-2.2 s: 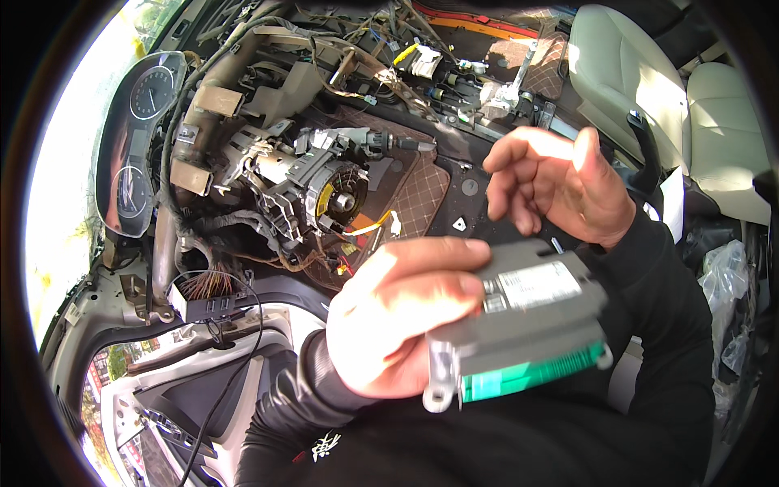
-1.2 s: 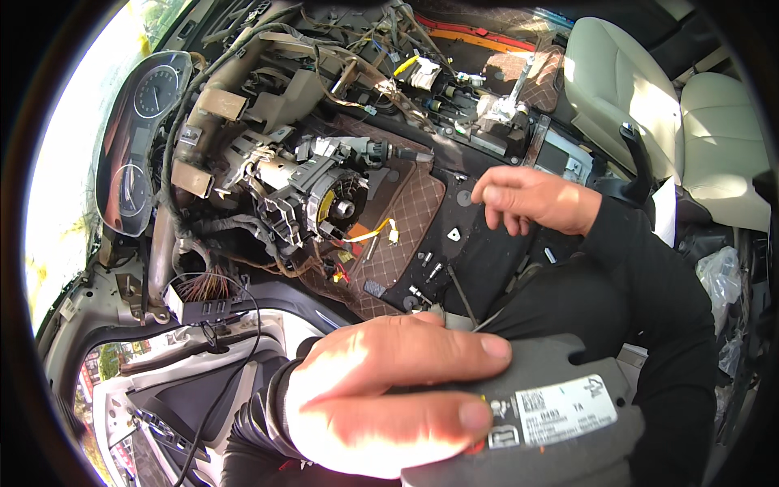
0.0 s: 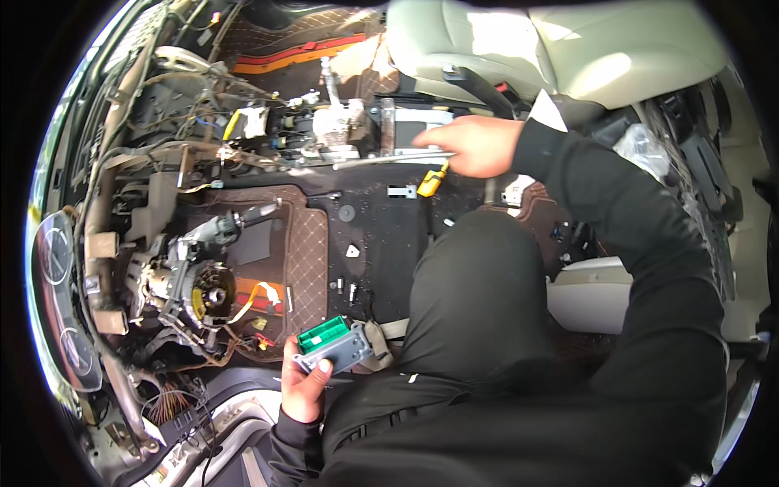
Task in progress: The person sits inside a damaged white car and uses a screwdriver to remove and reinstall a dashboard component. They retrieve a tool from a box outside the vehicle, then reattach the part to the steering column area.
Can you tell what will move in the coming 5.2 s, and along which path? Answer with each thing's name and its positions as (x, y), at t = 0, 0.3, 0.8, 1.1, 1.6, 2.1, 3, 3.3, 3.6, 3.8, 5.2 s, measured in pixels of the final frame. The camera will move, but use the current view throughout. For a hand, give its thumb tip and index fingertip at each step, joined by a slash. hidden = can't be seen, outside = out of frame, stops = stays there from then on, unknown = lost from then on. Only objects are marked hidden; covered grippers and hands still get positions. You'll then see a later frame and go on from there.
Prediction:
grey control module with green connector: (332, 346) (342, 320) (350, 327) (350, 329) (365, 322) (357, 305) (410, 220) (411, 215) (460, 203) (506, 198) hidden
long metal T-handle wrench: (371, 161) (564, 214) (561, 198) (560, 192) hidden hidden hidden hidden hidden hidden hidden
steering column assembly: (177, 287) (177, 287) (177, 287) (177, 287) (177, 287) (177, 287) (177, 287) (177, 287) (177, 287) (177, 287) (192, 285)
left hand: (330, 363)/(317, 336) (335, 336)/(326, 302) (346, 342)/(336, 311) (346, 344)/(336, 314) (361, 337)/(350, 308) (355, 320)/(331, 290) (306, 392)/(296, 383) (318, 411)/(311, 404) (316, 410)/(309, 404) (314, 410)/(308, 403) (149, 338)/(143, 335)
right hand: (450, 167)/(422, 159) (597, 211)/(594, 208) (562, 186)/(563, 184) (556, 177)/(558, 170) (539, 192)/(542, 180) (446, 191)/(431, 171) (408, 217)/(409, 200) (415, 206)/(414, 197) (473, 202)/(467, 189) (522, 203)/(515, 196) (233, 225)/(268, 214)

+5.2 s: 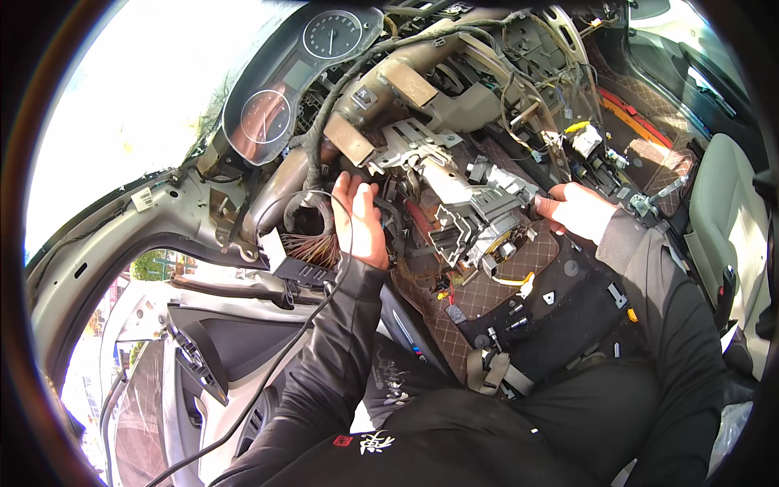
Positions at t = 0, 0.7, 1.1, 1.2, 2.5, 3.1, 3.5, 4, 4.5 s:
left hand: (359, 187)/(346, 176) (385, 174)/(381, 169) (399, 182)/(381, 162) (397, 181)/(383, 167) (401, 180)/(378, 155) (403, 180)/(379, 160) stops
right hand: (528, 200)/(549, 219) (530, 184)/(568, 181) (538, 184)/(562, 182) (539, 185)/(560, 182) (447, 135)/(445, 112) (443, 140)/(444, 112) (441, 141)/(442, 114) (444, 146)/(444, 112) (437, 172)/(457, 160)

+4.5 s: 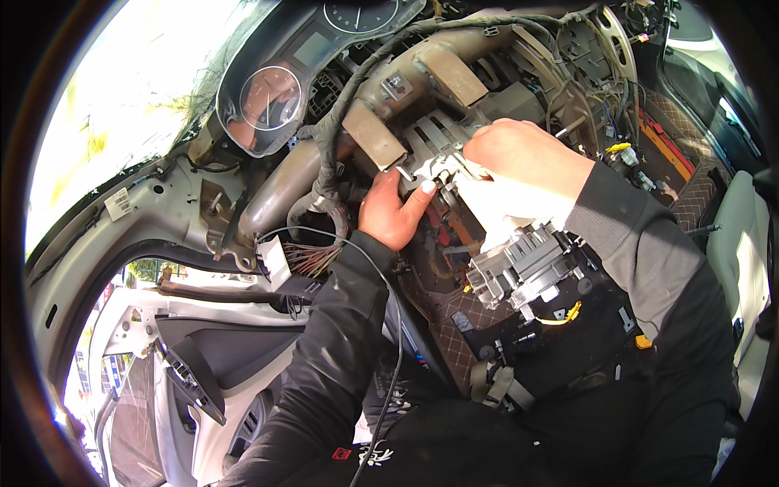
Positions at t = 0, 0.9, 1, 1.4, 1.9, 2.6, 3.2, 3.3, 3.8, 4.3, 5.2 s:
taped wiring harness branch: (436, 246) (436, 246) (436, 246) (436, 246) (419, 220) (399, 211) (407, 209) (409, 209) (395, 229) (407, 229) (424, 229)
left hand: (429, 187)/(400, 157) (431, 189)/(399, 142) (428, 189)/(399, 147) (423, 189)/(399, 149) (417, 236)/(399, 207) (445, 240)/(426, 234) (454, 238)/(441, 228) (452, 240)/(440, 229) (435, 280)/(430, 264) (466, 276)/(458, 269) (502, 272)/(507, 244)
right hand: (473, 184)/(495, 172) (476, 191)/(500, 179) (474, 184)/(500, 173) (470, 184)/(498, 170) (597, 178)/(605, 179) (546, 298)/(559, 266) (539, 274)/(549, 242) (540, 276)/(550, 240) (546, 272)/(540, 247) (566, 253)/(546, 240) (532, 272)/(546, 232)

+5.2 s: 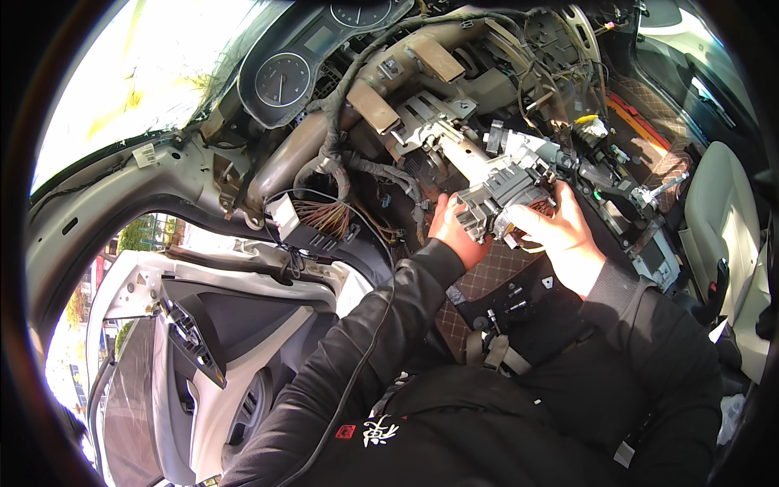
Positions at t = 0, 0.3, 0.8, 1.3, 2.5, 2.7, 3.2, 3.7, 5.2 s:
taped wiring harness branch: (415, 195) (412, 199) (418, 197) (420, 194) (421, 191) (422, 189) (421, 192) (421, 194) (424, 240)
left hand: (489, 234)/(491, 209) (455, 260)/(455, 250) (449, 224)/(454, 219) (454, 200)/(465, 192) (458, 198)/(468, 184) (448, 193)/(471, 184) (457, 189)/(465, 177) (459, 201)/(465, 191) (416, 187)/(397, 156)
right hand: (511, 209)/(521, 182) (514, 210)/(522, 184) (513, 205)/(526, 179) (512, 213)/(527, 178) (512, 212)/(528, 179) (511, 209)/(527, 175) (510, 213)/(528, 179) (513, 210)/(526, 177) (511, 206)/(531, 164)

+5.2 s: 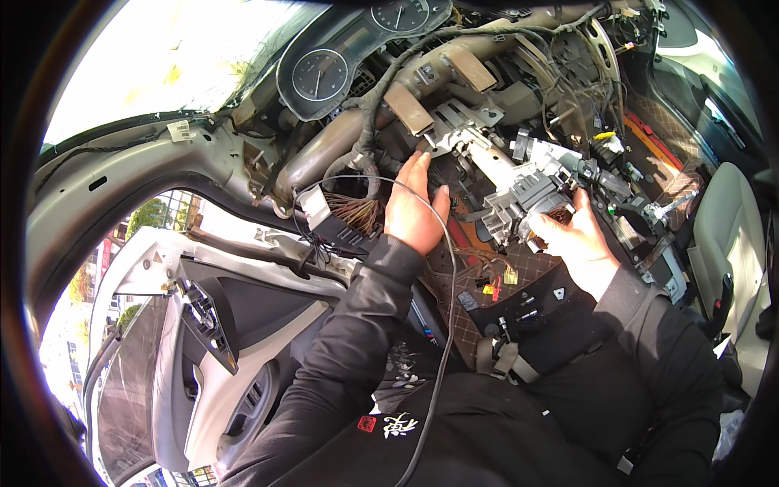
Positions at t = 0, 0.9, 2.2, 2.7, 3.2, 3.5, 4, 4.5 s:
steering column assembly: (506, 180) (505, 181) (504, 193) (500, 200) (501, 204) (510, 205) stops
left hand: (443, 190)/(426, 159) (445, 156)/(423, 143) (443, 159)/(424, 146) (443, 162)/(420, 141) (438, 165)/(420, 141) (445, 169)/(424, 143) stops
right hand: (534, 213)/(553, 175) (531, 218)/(548, 187) (493, 125)/(489, 100) (490, 129)/(479, 104) (493, 133)/(490, 117) (494, 133)/(482, 111) (507, 139)/(484, 118) (505, 136)/(485, 116)

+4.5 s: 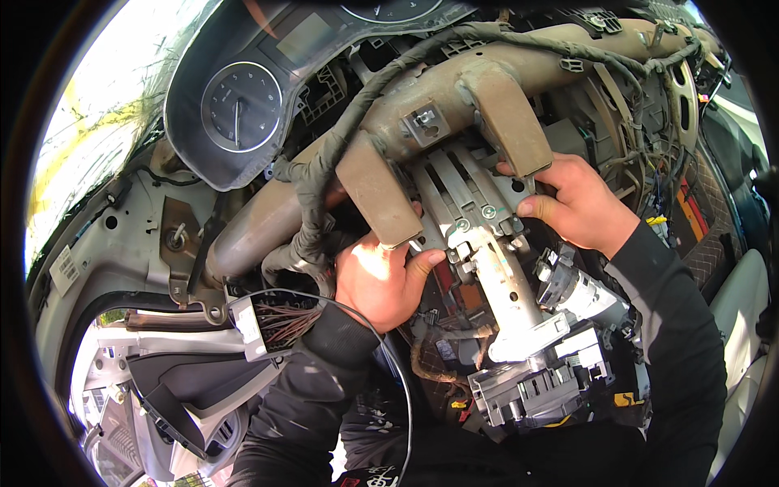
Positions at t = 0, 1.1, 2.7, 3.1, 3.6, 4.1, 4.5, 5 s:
steering column assembly: (516, 319) (494, 310) (483, 290) (493, 294) (507, 307) (512, 301) stops
left hand: (436, 257)/(415, 212) (420, 237)/(400, 203) (427, 240)/(407, 195) (426, 239)/(407, 197) (433, 242)/(412, 199) (437, 246)/(413, 198) (440, 242)/(412, 202) (443, 237)/(409, 197)
right hand: (532, 207)/(510, 170) (508, 190)/(501, 148) (502, 192)/(498, 159) (525, 190)/(536, 168) (500, 239)/(531, 224) (493, 255)/(535, 236) (501, 249)/(536, 235) (496, 249)/(539, 235)

